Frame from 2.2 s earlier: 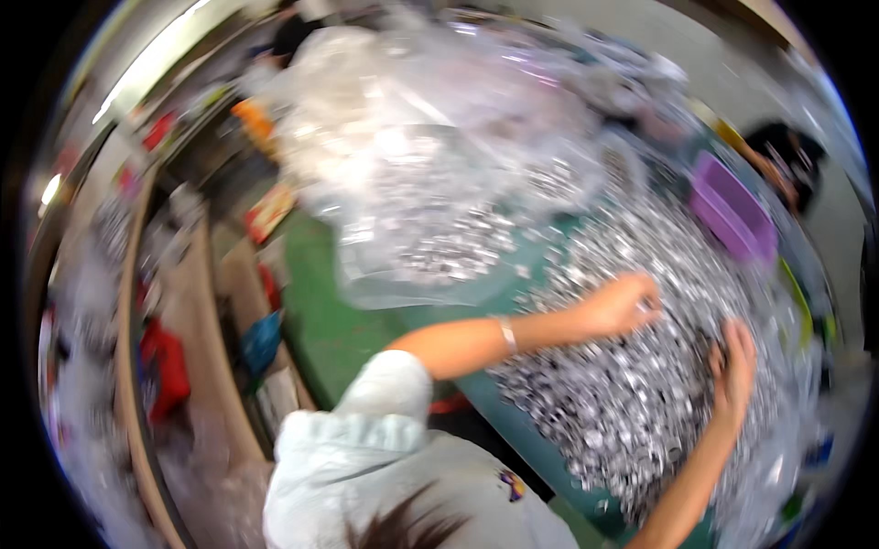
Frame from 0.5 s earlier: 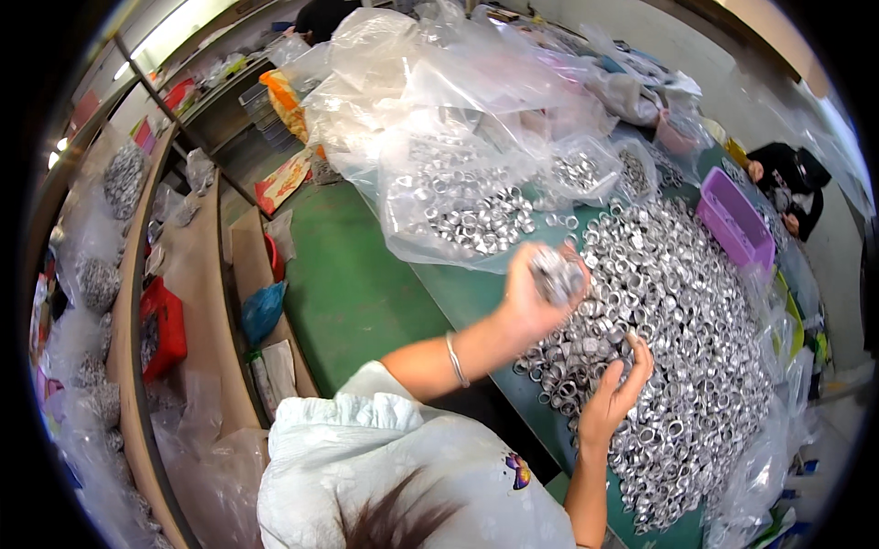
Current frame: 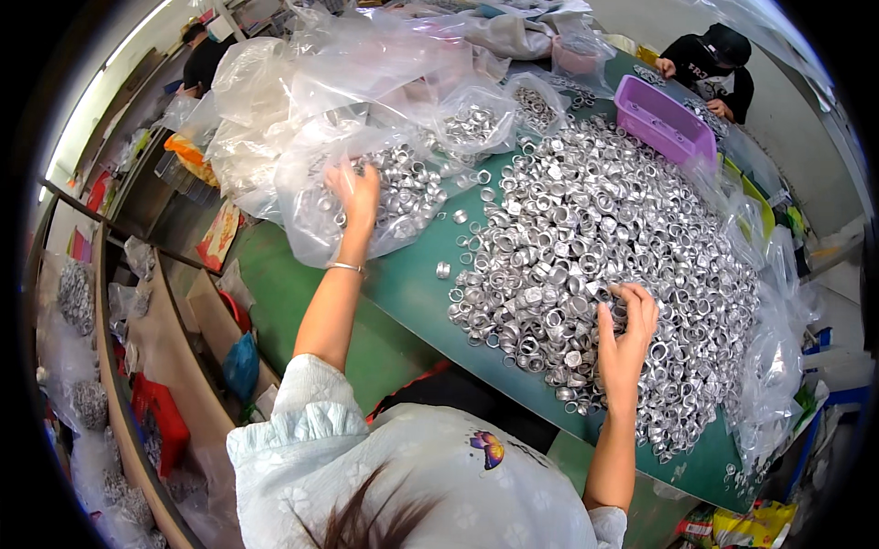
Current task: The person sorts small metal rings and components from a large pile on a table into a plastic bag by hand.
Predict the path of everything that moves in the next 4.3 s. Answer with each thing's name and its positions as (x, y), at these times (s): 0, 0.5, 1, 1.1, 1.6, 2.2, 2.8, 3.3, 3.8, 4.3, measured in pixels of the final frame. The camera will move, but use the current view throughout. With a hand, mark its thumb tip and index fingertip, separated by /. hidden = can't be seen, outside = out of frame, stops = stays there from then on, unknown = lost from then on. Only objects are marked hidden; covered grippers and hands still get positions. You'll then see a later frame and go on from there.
handful of silver metal rings: hidden hidden hidden hidden hidden (591, 218) (578, 259) (578, 257) (596, 251) (614, 246)
left hand: (367, 167)/(353, 153) (471, 204)/(467, 173) (559, 216)/(561, 192) (567, 208)/(563, 184) (581, 209)/(588, 188) (604, 232)/(603, 210) (591, 264)/(593, 256) (585, 264)/(590, 251) (592, 298)/(593, 290) (630, 235)/(622, 247)
right hand: (604, 309)/(616, 293) (607, 257)/(617, 240) (622, 214)/(635, 185) (607, 215)/(614, 178) (620, 230)/(631, 210) (653, 264)/(669, 251) (677, 276)/(685, 274) (640, 286)/(655, 281) (698, 279)/(694, 256) (646, 254)/(664, 242)

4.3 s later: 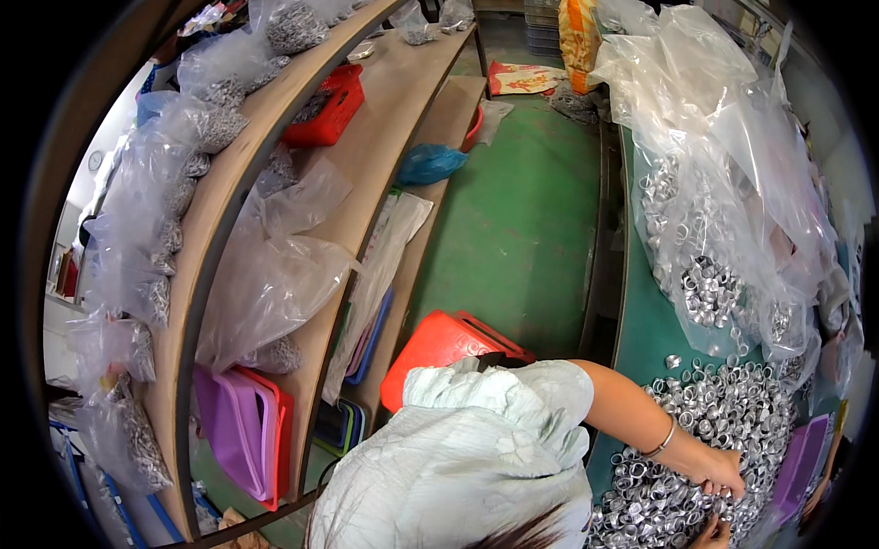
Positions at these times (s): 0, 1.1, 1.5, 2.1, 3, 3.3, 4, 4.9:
handful of silver metal rings: (724, 490) (696, 450) (708, 453) (686, 472) (695, 454) (676, 470) (695, 449) hidden
left hand: (735, 498)/(724, 496) (692, 463)/(703, 454) (711, 456)/(716, 452) (681, 477)/(699, 476) (712, 456)/(718, 464) (705, 468)/(695, 482) (718, 434)/(718, 447) (726, 251)/(723, 224)
right hand: (713, 512)/(722, 520) (711, 531)/(714, 537) (721, 507)/(721, 508) (678, 508)/(686, 510) (680, 517)/(679, 524) (696, 532)/(691, 530) (693, 484)/(719, 487) outside

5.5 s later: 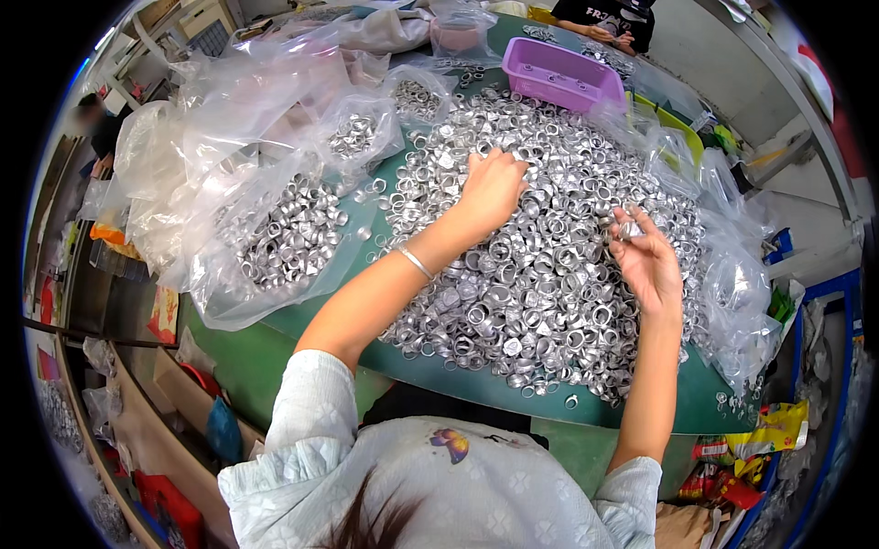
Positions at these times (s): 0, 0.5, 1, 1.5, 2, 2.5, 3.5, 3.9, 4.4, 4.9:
handful of silver metal rings: hidden (451, 223) (492, 245) hidden hidden hidden hidden (544, 189) (520, 300) (475, 329)
small bunch of silver metal rings: (625, 229) (614, 238) (604, 284) (585, 229) (638, 299) (634, 277) (605, 317) (635, 312) (653, 291) (619, 284)
left hand: (523, 187)/(525, 169) (474, 229)/(478, 219) (497, 254)/(493, 237) (474, 255)/(500, 232) (550, 293)/(560, 273) (565, 288)/(576, 267) (552, 219)/(547, 202) (557, 191)/(562, 185) (535, 302)/(544, 290) (481, 321)/(497, 317)
right hand: (633, 228)/(625, 205) (608, 240)/(608, 238) (616, 261)/(591, 269) (589, 227)/(588, 225) (645, 278)/(635, 261) (615, 273)/(617, 266) (590, 317)/(606, 306) (637, 297)/(634, 297) (639, 278)/(639, 273) (614, 289)/(629, 285)

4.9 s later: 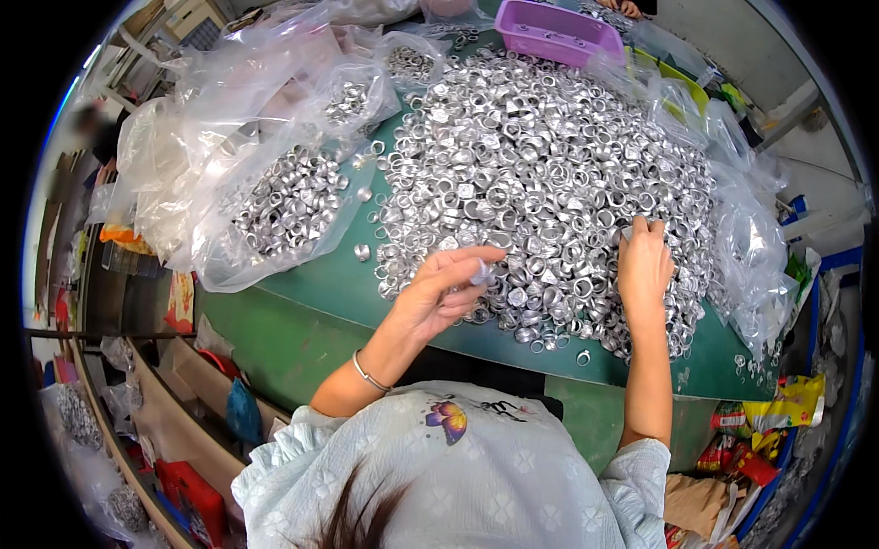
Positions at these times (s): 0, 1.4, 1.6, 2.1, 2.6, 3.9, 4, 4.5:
handful of silver metal rings: (475, 276) (485, 186) (479, 198) (386, 220) hidden hidden hidden hidden
small bunch of silver metal rings: (628, 233) (550, 215) (567, 206) hidden hidden hidden hidden hidden
left hand: (480, 268)/(497, 264) (492, 188)/(484, 182) (474, 173)/(498, 175) (381, 192)/(409, 185) (232, 190)/(222, 186) (381, 270)/(392, 237) (382, 272)/(394, 240) (363, 258)/(373, 240)
right hand: (623, 238)/(638, 234) (538, 216)/(541, 213) (563, 187)/(555, 189) (390, 228)/(386, 209) (370, 212)/(365, 198) (484, 234)/(493, 219) (477, 240)/(490, 235) (519, 203)/(514, 211)

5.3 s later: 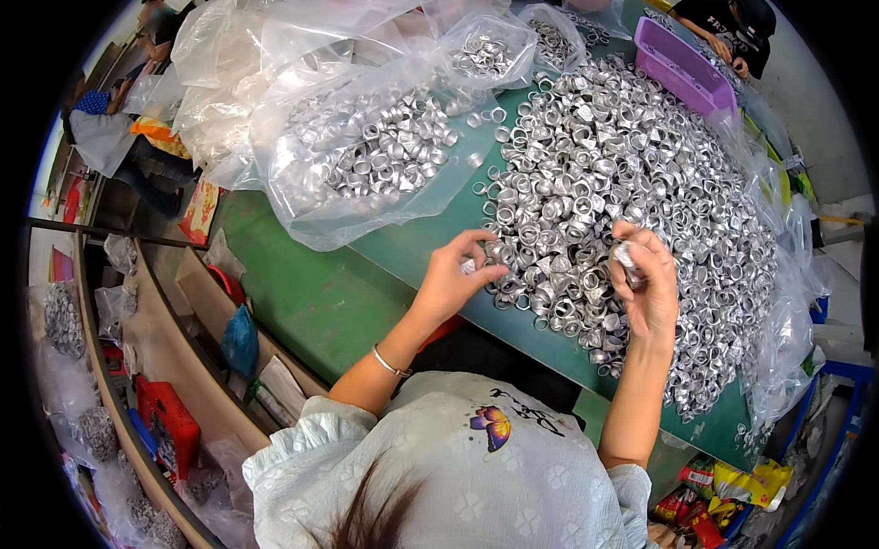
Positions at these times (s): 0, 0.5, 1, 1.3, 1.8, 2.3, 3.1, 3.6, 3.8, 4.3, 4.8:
handful of silver metal rings: (479, 259) (495, 253) (495, 246) (478, 234) (500, 274) (497, 265) (539, 267) (527, 237) (516, 218) (458, 188) hidden
small bunch of silver metal rings: (628, 261) (562, 262) (596, 250) (662, 253) (632, 271) (670, 282) hidden hidden hidden hidden hidden
left hand: (499, 266)/(495, 243) (512, 267)/(502, 240) (511, 250)/(507, 231) (500, 225)/(509, 219) (517, 277)/(517, 263) (514, 266)/(514, 257) (532, 230)/(559, 232) (521, 212)/(541, 205) (507, 193)/(524, 188) (442, 159)/(456, 151) (329, 98)/(300, 104)
right hand: (628, 242)/(627, 254) (555, 272)/(573, 263) (580, 253)/(593, 248) (681, 239)/(661, 220) (620, 288)/(629, 265) (690, 275)/(673, 247) (527, 265)/(533, 247) (510, 252)/(539, 203) (511, 242)/(539, 191) (517, 239)/(543, 195) (574, 270)/(596, 238)

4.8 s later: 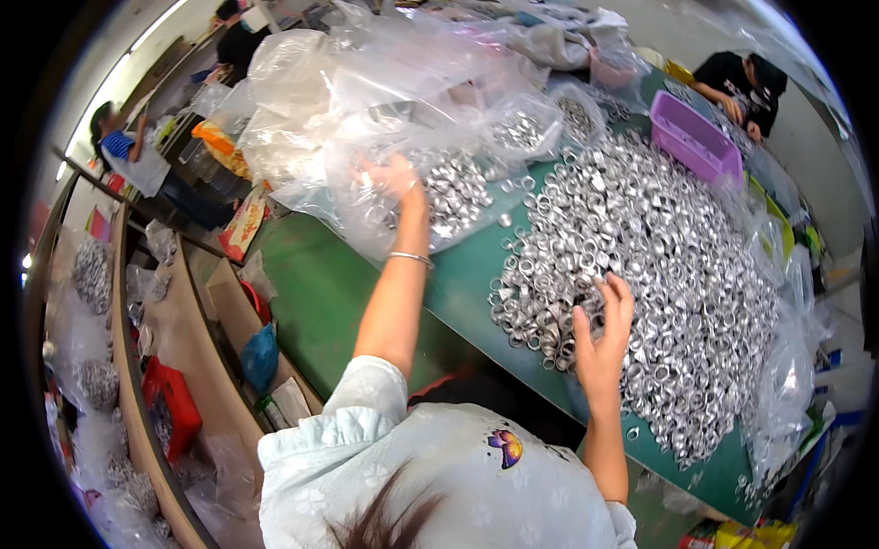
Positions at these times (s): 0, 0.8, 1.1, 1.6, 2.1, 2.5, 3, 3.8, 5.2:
few silver metal rings: hidden hidden hidden hidden hidden (626, 274) (610, 259) (529, 282) (539, 293)
few silver metal rings: hidden hidden hidden hidden (703, 337) (688, 299) (702, 320) (686, 309) (656, 352)
left hand: (389, 150)/(362, 150) (514, 268)/(524, 257) (519, 308)/(526, 295) (559, 334)/(570, 313) (611, 306)/(625, 286) (618, 289)/(627, 279) (615, 269)/(617, 257) (546, 287)/(551, 273) (548, 294)/(553, 281)
right hand: (578, 312)/(597, 285) (608, 297)/(622, 288) (654, 358)/(661, 353) (592, 343)/(610, 325) (692, 327)/(697, 323) (680, 310)/(686, 306) (698, 318)/(702, 316) (689, 303)/(683, 297) (659, 349)/(651, 341)

